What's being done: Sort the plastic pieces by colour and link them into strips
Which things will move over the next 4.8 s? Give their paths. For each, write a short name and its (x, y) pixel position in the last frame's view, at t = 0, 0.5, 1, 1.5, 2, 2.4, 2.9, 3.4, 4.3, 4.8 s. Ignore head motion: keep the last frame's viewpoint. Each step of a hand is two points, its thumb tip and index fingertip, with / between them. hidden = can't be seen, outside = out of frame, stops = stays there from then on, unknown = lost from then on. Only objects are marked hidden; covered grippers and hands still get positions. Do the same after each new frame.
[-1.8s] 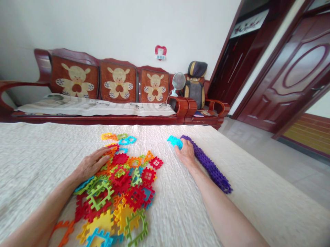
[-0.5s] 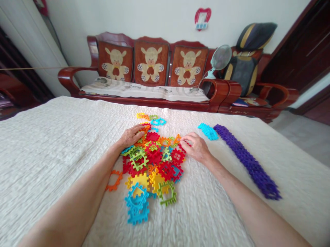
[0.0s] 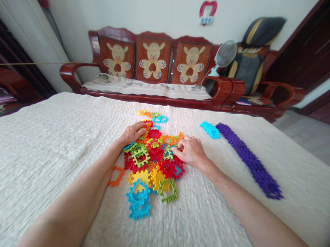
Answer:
light blue plastic frame piece: (171, 148) (169, 146) (178, 137) (195, 135) (196, 140) (198, 137) (215, 133) (214, 133) (217, 135) (217, 135)
left hand: (145, 129)/(148, 125) (145, 129)/(148, 124) (145, 130)/(148, 125) (146, 130)/(148, 125) (146, 130)/(148, 125) (146, 130)/(148, 125) (146, 130)/(148, 125) (146, 130)/(148, 125) (140, 126)/(142, 125) (136, 127)/(142, 126)
right hand: (173, 148)/(179, 150) (170, 150)/(174, 150) (182, 137)/(182, 138) (200, 138)/(197, 136) (202, 147)/(194, 135) (197, 140)/(199, 130) (212, 136)/(219, 128) (213, 136)/(218, 129) (161, 125)/(156, 121) (161, 123)/(159, 122)

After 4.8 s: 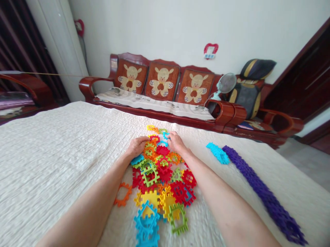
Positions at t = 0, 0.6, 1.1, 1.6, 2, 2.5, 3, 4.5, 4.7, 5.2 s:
light blue plastic frame piece: (168, 137) (205, 171) (208, 170) (210, 171) (214, 171) (214, 170) (216, 170) (226, 159) (226, 158) (231, 161)
light blue plastic frame piece: (166, 136) (200, 168) stops
right hand: (169, 140)/(167, 139) (207, 176)/(202, 169) (209, 176)/(206, 163) (210, 176)/(209, 163) (215, 178)/(211, 161) (212, 176)/(212, 163) (213, 174)/(217, 164) (224, 163)/(228, 154) (220, 165)/(220, 155) (208, 176)/(200, 161)

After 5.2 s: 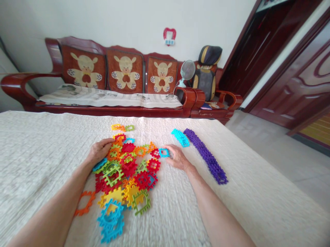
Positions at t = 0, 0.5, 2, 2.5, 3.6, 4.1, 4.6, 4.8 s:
light blue plastic frame piece: (164, 152) (167, 150) (184, 144) stops
light blue plastic frame piece: (129, 141) (129, 141) (129, 141) (129, 141) (127, 141) (130, 137) (170, 151) (175, 155)
right hand: (170, 159)/(163, 148) (169, 156)/(166, 143) (181, 148)/(187, 140) (185, 146)/(188, 137) (130, 140)/(132, 140) (133, 138)/(134, 139) (172, 147)/(171, 144) (177, 153)/(177, 147)

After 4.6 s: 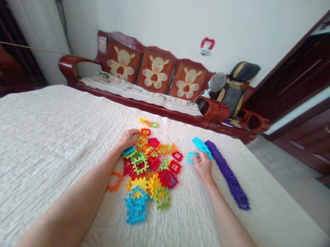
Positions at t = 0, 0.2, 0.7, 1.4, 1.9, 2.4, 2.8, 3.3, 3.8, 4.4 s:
light blue plastic frame piece: (192, 158) (196, 164) (196, 164) (210, 156) stops
green plastic frame piece: (140, 163) (140, 163) (140, 163) (140, 163) (140, 163) (140, 163) (140, 163) (140, 163) (140, 163) (142, 150)
left hand: (137, 135)/(142, 134) (137, 135)/(141, 134) (136, 135)/(139, 134) (135, 135)/(137, 133) (137, 135)/(139, 133) (136, 135)/(140, 133) (142, 133)/(145, 131) (138, 136)/(138, 136) (147, 140)/(146, 139) (139, 156)/(142, 149)
right hand: (194, 154)/(193, 151) (198, 162)/(199, 156) (194, 167)/(199, 159) (207, 160)/(211, 153) (206, 159)/(211, 153) (181, 167)/(176, 163) (180, 165)/(176, 161) stops

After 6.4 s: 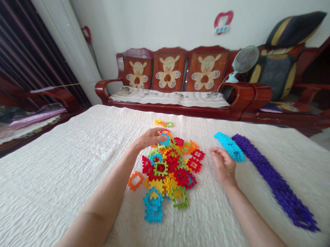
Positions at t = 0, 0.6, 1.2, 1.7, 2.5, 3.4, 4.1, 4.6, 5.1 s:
solid light blue plastic tile: (164, 140) (192, 141) stops
light blue plastic frame piece: (156, 159) (156, 159) (163, 145) (178, 138) stops
light blue plastic frame piece: hidden hidden hidden hidden (171, 168) (172, 167) (171, 167) (168, 156) (188, 151)
left hand: (162, 137)/(162, 132) (157, 155)/(158, 154) (159, 144)/(160, 141) (173, 169)/(182, 158) (165, 163)/(173, 154) (170, 169)/(167, 163) (168, 167)/(166, 164) (164, 150)/(163, 151) (178, 150)/(178, 150)
right hand: (212, 153)/(210, 150) (208, 153)/(207, 151) (207, 153)/(206, 152) (207, 153)/(206, 152) (206, 154)/(205, 152) (206, 153)/(204, 153) (207, 153)/(205, 153) (209, 153)/(206, 152) (216, 151)/(214, 149)

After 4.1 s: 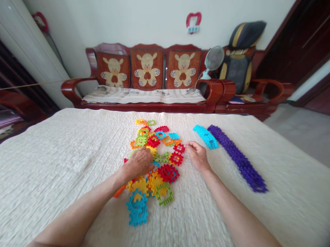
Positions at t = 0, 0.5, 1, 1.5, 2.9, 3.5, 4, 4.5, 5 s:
light blue plastic frame piece: (155, 165) (150, 155) (168, 147) stops
solid light blue plastic tile: hidden (171, 175) (171, 175) (171, 175) (172, 175) (177, 150) stops
green plastic square frame: (164, 194) (164, 194) (164, 194) (164, 194) (164, 194) (164, 194) (169, 168) (157, 171) (157, 171)
left hand: (151, 166)/(149, 163) (145, 150)/(144, 151) (159, 147)/(159, 147) (166, 177)/(170, 166) (171, 180)/(172, 168) (162, 179)/(165, 170) (157, 172)/(166, 155) (129, 147)/(133, 144) (130, 147)/(135, 143)
right hand: (186, 146)/(184, 146) (187, 146)/(185, 146) (193, 143)/(192, 141) (191, 144)/(190, 143) (192, 144)/(191, 142) (194, 144)/(193, 142) (192, 144)/(192, 142) (183, 151)/(183, 149) (153, 196)/(149, 181)

